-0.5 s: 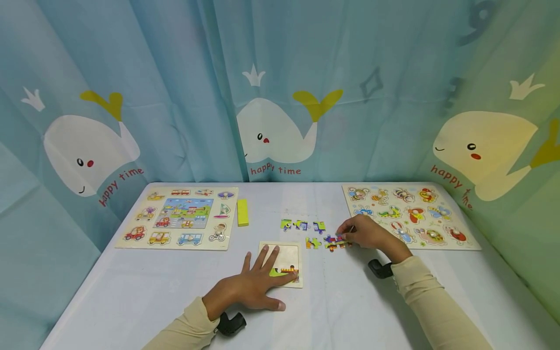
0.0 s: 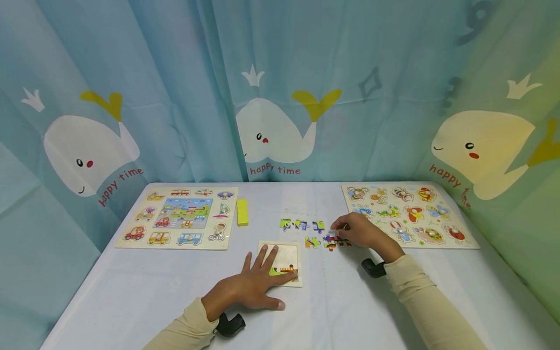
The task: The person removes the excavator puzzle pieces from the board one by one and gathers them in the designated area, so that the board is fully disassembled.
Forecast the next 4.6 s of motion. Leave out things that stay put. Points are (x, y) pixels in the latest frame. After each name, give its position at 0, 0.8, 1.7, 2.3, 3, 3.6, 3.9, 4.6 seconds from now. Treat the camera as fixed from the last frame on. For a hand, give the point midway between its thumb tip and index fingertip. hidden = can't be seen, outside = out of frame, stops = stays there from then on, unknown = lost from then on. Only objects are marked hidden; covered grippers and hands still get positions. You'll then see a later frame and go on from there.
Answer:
green and blue corner puzzle piece: hidden (266, 273) (266, 273) (266, 273) (265, 272) (269, 268) (277, 264) (304, 258)
right hand: (345, 232) (309, 240) (282, 258) (278, 262) (272, 263) (277, 259) (286, 255) (312, 250)

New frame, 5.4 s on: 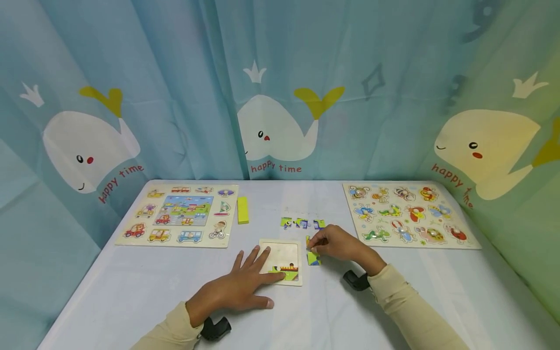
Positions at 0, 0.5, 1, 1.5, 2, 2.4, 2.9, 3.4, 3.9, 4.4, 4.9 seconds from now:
green edge puzzle piece: (277, 270) (277, 270) (277, 270) (277, 270) (277, 270) (277, 273) (276, 273) (284, 264) (308, 259) (327, 259) (328, 259)
right hand: (322, 251) (318, 245) (305, 248) (296, 252) (289, 259) (285, 260) (286, 269) (291, 259) (315, 254) (336, 254) (340, 251)

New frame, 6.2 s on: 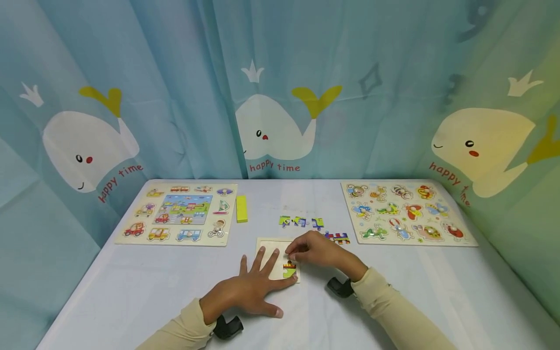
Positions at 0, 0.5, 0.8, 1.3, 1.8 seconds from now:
green and orange corner puzzle piece: (290, 269) (290, 270) (289, 270) (296, 256) (322, 247)
right hand: (300, 258) (299, 259) (299, 266) (305, 248) (329, 242)

